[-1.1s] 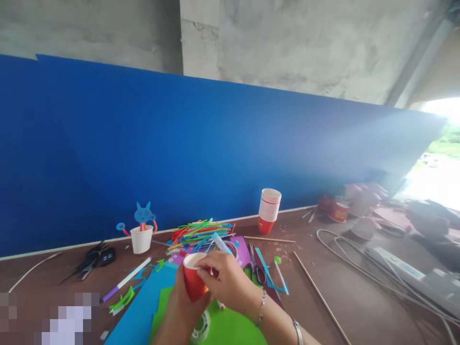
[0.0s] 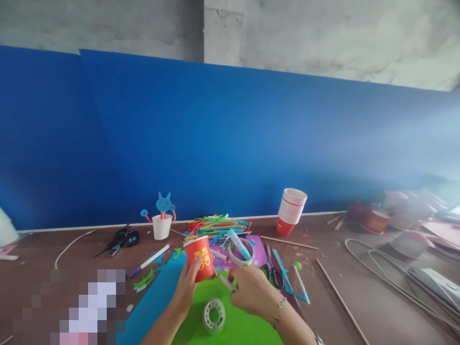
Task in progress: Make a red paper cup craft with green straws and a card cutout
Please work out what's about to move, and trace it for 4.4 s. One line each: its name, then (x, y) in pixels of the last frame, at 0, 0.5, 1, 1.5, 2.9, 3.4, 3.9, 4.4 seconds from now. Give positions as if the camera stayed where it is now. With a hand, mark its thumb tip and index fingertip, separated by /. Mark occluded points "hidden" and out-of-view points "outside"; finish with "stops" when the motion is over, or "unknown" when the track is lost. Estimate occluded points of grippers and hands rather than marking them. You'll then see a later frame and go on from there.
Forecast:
red paper cup: (199, 259) (203, 262) (197, 259) (191, 256) (204, 266) (210, 268) (205, 264) (200, 259)
black-handled scissors: (273, 271) (273, 271) (273, 271) (273, 271) (252, 246) (232, 268) (234, 270) (225, 280)
white marker with red cap: (227, 283) (224, 278) (220, 269) (222, 267) (224, 300) stops
right hand: (238, 293)/(231, 288) (230, 286)/(227, 285) (219, 277)/(207, 265) (221, 271)/(213, 266) (238, 244)/(234, 233) (224, 259)/(219, 237) (222, 260)/(212, 247) (226, 278)/(212, 265)

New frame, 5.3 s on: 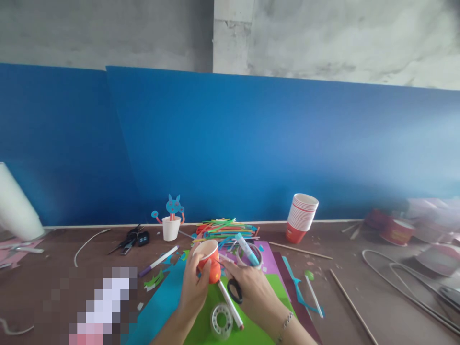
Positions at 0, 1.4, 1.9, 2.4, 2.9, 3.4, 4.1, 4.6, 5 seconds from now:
red paper cup: (208, 262) hidden (205, 260) (204, 264) (207, 269) (221, 273) (225, 276) (223, 283) (209, 267)
black-handled scissors: (233, 286) hidden (232, 297) (245, 307) stops
wooden stick: (300, 250) (300, 250) (300, 250) (300, 250) (277, 241) (256, 230) (229, 249) (211, 256) (196, 245)

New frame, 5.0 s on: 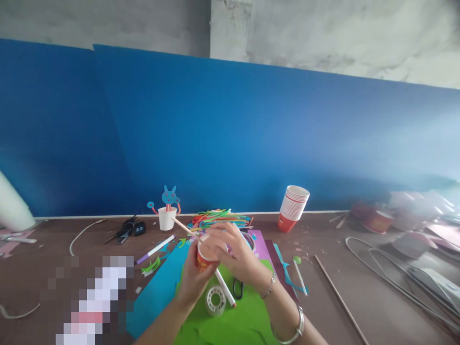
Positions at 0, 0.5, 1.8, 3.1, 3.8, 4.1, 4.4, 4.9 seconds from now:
red paper cup: (205, 254) (191, 242) (193, 242) (191, 241) (187, 239) (187, 238) (192, 239) (176, 240)
wooden stick: (193, 233) (208, 243) (217, 255) (210, 257) (208, 254) (211, 258) (213, 261) (244, 263)
left hand: (217, 258)/(208, 238) (200, 241)/(189, 232) (204, 245)/(191, 232) (202, 244)/(191, 232) (197, 242)/(186, 230) (197, 242)/(186, 230) (202, 245)/(193, 232) (186, 234)/(176, 230)
right hand: (217, 243)/(207, 232) (226, 257)/(234, 272) (232, 262)/(222, 263) (219, 264)/(214, 282) (211, 255)/(212, 272) unknown

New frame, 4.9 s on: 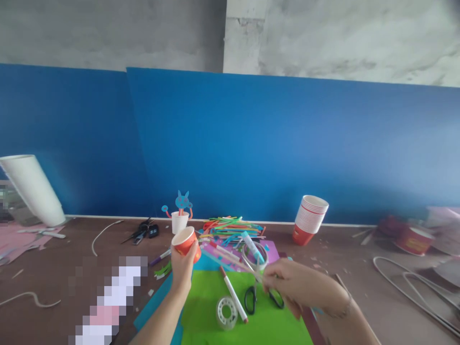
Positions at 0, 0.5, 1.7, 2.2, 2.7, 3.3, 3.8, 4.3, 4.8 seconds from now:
red paper cup: (186, 244) (205, 249) hidden hidden (217, 257) (218, 256) (199, 245) (198, 246) (199, 249)
black-handled scissors: (259, 289) (259, 289) (225, 266) (226, 270) (229, 264) (242, 285) (248, 304) stops
wooden stick: (255, 274) (231, 264) (231, 264) (231, 264) (231, 264) (231, 264) (231, 264) (235, 232) (257, 243)
left hand: (197, 239)/(187, 235) (212, 251)/(203, 237) unknown
right hand: (262, 277)/(265, 297) (265, 282)/(250, 270) (235, 261)/(221, 260) (238, 263)/(222, 258) (236, 266)/(218, 262) (244, 269)/(226, 259) (242, 271)/(237, 272) (238, 260)/(230, 236) (250, 237)/(238, 240)

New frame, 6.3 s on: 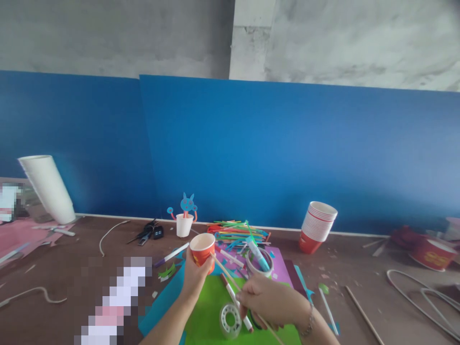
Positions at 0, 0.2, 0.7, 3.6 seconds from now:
red paper cup: (203, 251) (206, 251) (212, 255) (217, 259)
wooden stick: (248, 299) (245, 299) (245, 301) (214, 263)
left hand: (212, 253)/(202, 242) (215, 257)/(204, 241) (220, 261)/(210, 244) (231, 265)/(226, 256)
right hand: (240, 294)/(247, 328) (235, 292)/(243, 326) (228, 286)/(236, 318) (237, 244)/(241, 261)

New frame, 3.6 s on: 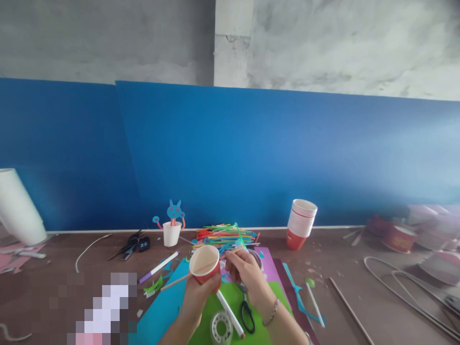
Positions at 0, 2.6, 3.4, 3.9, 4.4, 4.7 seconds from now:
red paper cup: (206, 266) hidden (215, 276) (217, 277) (208, 267) (204, 261)
wooden stick: (201, 271) (207, 291) (208, 294) (210, 295) (202, 275) (200, 264)
right hand: (224, 248)/(229, 266) (228, 263)/(228, 275) (227, 264)/(225, 267) (226, 265)/(227, 273) (228, 249)/(228, 257) (226, 249)/(225, 256)

